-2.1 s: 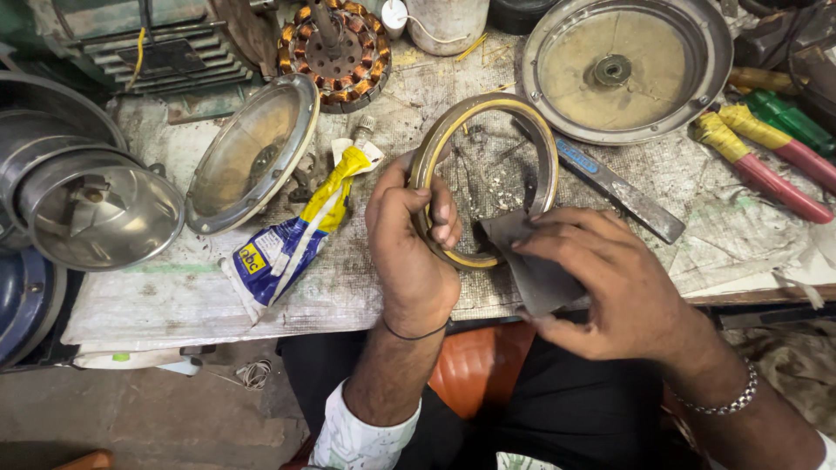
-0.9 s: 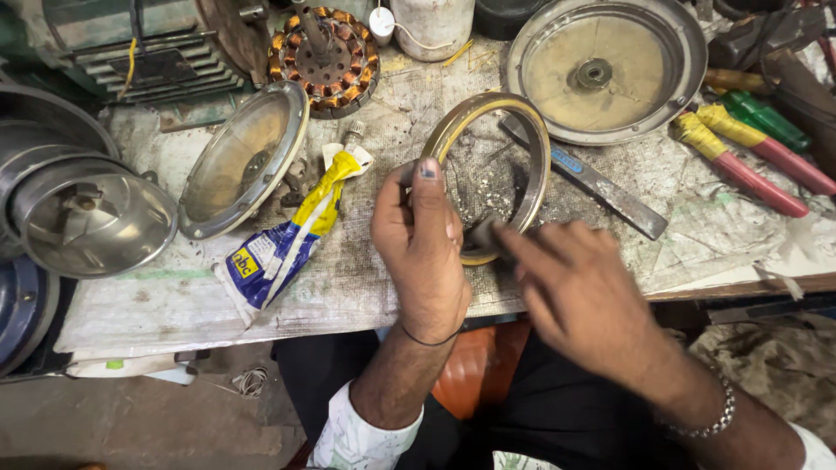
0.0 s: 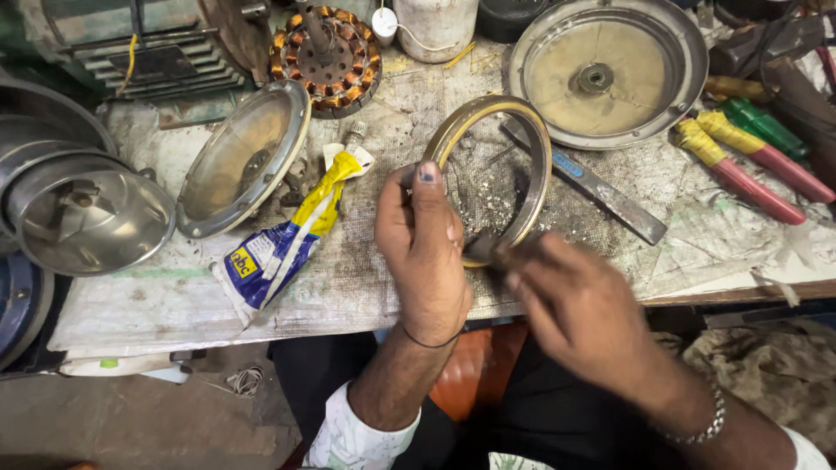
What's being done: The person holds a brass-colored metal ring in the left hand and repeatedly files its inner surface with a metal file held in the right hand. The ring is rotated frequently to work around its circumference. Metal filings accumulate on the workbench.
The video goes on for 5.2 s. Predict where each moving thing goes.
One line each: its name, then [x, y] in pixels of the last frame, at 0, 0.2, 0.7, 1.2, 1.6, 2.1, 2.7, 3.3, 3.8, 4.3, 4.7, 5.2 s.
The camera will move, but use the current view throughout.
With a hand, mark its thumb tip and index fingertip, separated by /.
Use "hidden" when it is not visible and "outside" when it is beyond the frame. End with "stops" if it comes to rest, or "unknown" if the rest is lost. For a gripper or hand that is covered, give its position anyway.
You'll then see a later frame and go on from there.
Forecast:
dark gray folded sandpaper piece: [489, 251] [485, 246] [519, 228] [508, 226] [504, 251] [505, 248] [505, 242] [488, 258] [498, 249] [512, 227] [496, 250] [506, 224]
left hand: [424, 172]/[441, 178] [430, 174]/[444, 181] [423, 179]/[439, 185] [422, 177]/[439, 181] [425, 181]/[441, 186] [434, 181]/[445, 182] [436, 183]/[447, 185] [428, 182]/[445, 185] [445, 191]/[450, 198] [437, 177]/[454, 214] [456, 184]/[469, 215] [429, 173]/[447, 206]
right hand: [508, 280]/[498, 250] [515, 283]/[506, 244] [530, 266]/[539, 229] [520, 261]/[523, 237] [510, 282]/[523, 251] [517, 278]/[526, 250] [526, 266]/[525, 246] [510, 304]/[497, 244] [499, 295]/[494, 241] [516, 287]/[506, 240] [502, 288]/[488, 251] [520, 279]/[503, 237]

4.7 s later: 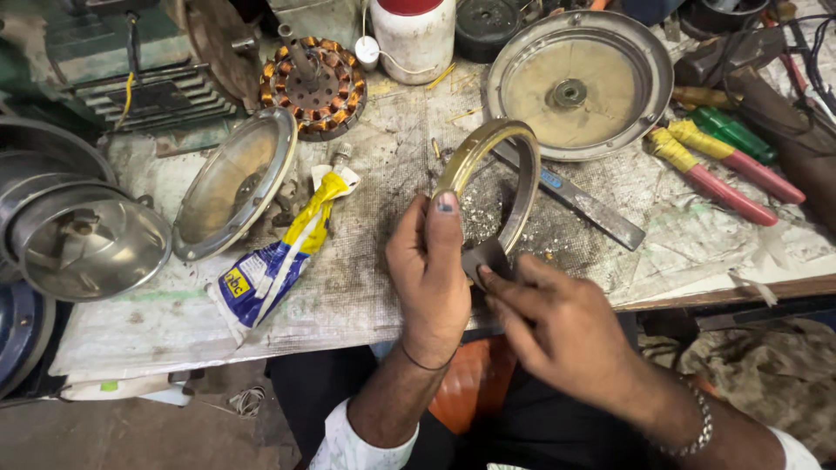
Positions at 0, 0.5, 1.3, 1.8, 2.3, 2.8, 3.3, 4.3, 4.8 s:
dark gray folded sandpaper piece: [486, 261] [495, 235] [509, 215] [487, 260] [509, 217] [502, 229] [496, 235] [478, 276] [488, 281]
left hand: [442, 198]/[457, 228] [417, 189]/[436, 219] [439, 194]/[454, 230] [460, 202]/[469, 233] [455, 196]/[464, 227] [442, 188]/[453, 226] [425, 184]/[436, 223] [434, 190]/[445, 229] [445, 195]/[463, 219]
right hand: [494, 298]/[478, 262] [511, 288]/[492, 248] [522, 258]/[516, 235] [500, 293]/[496, 280] [528, 253]/[527, 236] [527, 255]/[531, 244] [513, 263]/[510, 245] [498, 292]/[503, 285] [502, 289]/[499, 287]

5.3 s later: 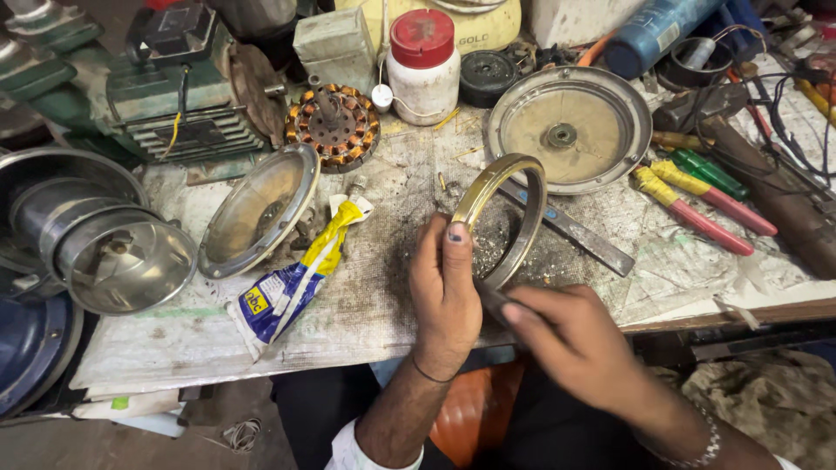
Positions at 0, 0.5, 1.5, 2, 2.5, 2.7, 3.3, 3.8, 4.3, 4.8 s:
brass-colored metal ring: [496, 225] [494, 223] [482, 228] [491, 227] [490, 225] [487, 226] stops
dark gray folded sandpaper piece: [495, 302] [487, 291] [485, 278] [485, 296] [487, 299] [484, 302] [480, 308] [481, 306] [495, 252] [477, 294]
left hand: [457, 227]/[467, 238] [455, 229]/[469, 241] [443, 219]/[461, 217] [458, 224]/[481, 207] [454, 225]/[477, 202] [453, 227]/[474, 202] [441, 227]/[461, 199] [439, 224]/[462, 199] [437, 221]/[456, 194] [444, 226]/[465, 197]
right hand: [503, 310]/[497, 319] [499, 307]/[505, 300] [501, 307]/[508, 296] [498, 312]/[503, 298] [492, 310]/[498, 320] [490, 315]/[497, 321] [483, 321]/[492, 307] [485, 314]/[494, 300] [507, 288]/[508, 264] [487, 310]/[485, 293]

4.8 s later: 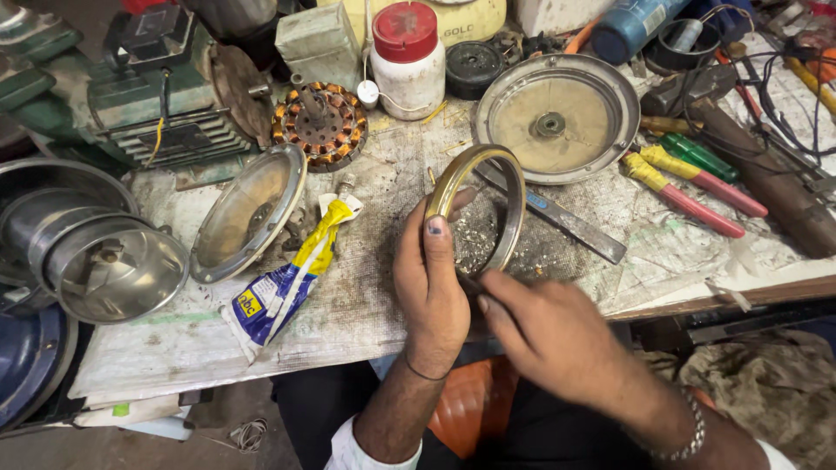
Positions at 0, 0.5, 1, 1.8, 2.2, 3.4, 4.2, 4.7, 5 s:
brass-colored metal ring: [475, 215] [478, 213] [450, 245] [487, 213] stops
dark gray folded sandpaper piece: [473, 287] [477, 276] [468, 272] [481, 280] [484, 288] [482, 283] [482, 274] stops
left hand: [435, 221]/[456, 191] [438, 219]/[459, 189] [407, 217]/[428, 216] [450, 225]/[448, 212] [450, 230]/[444, 211] [445, 227]/[445, 213] stops
right hand: [483, 303]/[481, 286] [491, 301]/[496, 294] [491, 308]/[488, 277] [492, 306]/[502, 288] [481, 303]/[478, 292] [490, 307]/[497, 288] [491, 304]/[492, 280] [498, 306]/[503, 286] [493, 311]/[499, 283]

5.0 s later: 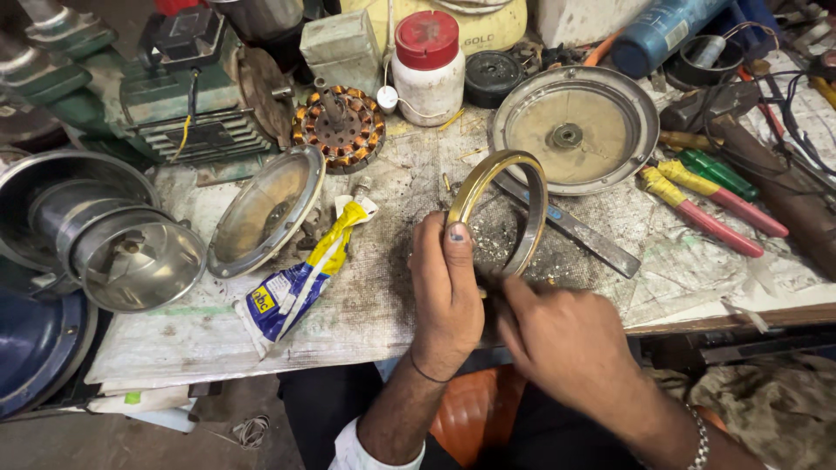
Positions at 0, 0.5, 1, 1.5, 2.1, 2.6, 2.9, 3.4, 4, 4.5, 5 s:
brass-colored metal ring: [496, 221] [493, 221] [495, 219] [493, 220] [496, 221] [494, 256] [487, 247] [493, 229] [488, 220] [479, 226] [481, 227]
dark gray folded sandpaper piece: [490, 282] [490, 274] [488, 278] [486, 281] [490, 266] [488, 279] [487, 279] [499, 257] [484, 268] [480, 293] [516, 281]
left hand: [457, 229]/[460, 219] [454, 226]/[466, 229] [455, 228]/[472, 222] [449, 226]/[470, 207] [455, 225]/[476, 212] [443, 228]/[439, 193] [453, 233]/[465, 213] [455, 221]/[463, 233] [449, 216]/[454, 222] [433, 212]/[450, 231] [436, 211]/[450, 232]
right hand: [502, 320]/[509, 292] [502, 309]/[509, 286] [505, 306]/[515, 291] [500, 311]/[509, 292] [512, 301]/[514, 273] [516, 318]/[504, 285] [516, 314]/[500, 271] [511, 296]/[508, 255] [509, 322]/[497, 258] [496, 336]/[487, 276] [530, 322]/[520, 268]

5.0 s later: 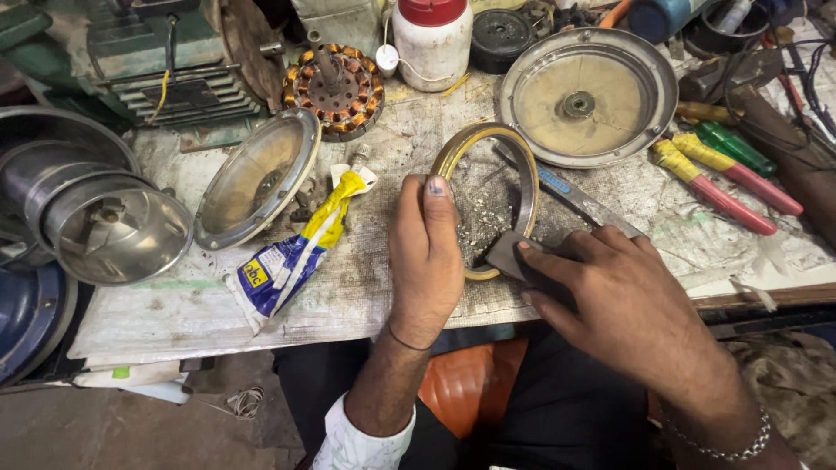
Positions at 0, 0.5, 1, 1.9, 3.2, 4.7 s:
brass-colored metal ring: [483, 201] [484, 201] [486, 201] [505, 194] [473, 212] [487, 201]
dark gray folded sandpaper piece: [516, 257] [536, 248] [502, 265] [498, 265] [497, 252] [511, 236]
left hand: [437, 183]/[450, 206] [440, 184]/[452, 200] [439, 185]/[450, 206] [475, 200]/[468, 202] [421, 176]/[438, 205] [451, 200]/[463, 213]
right hand: [529, 299]/[521, 245] [563, 290]/[548, 237] [504, 287]/[501, 255] [504, 286]/[489, 258] [494, 292]/[485, 251] [518, 274]/[516, 248]

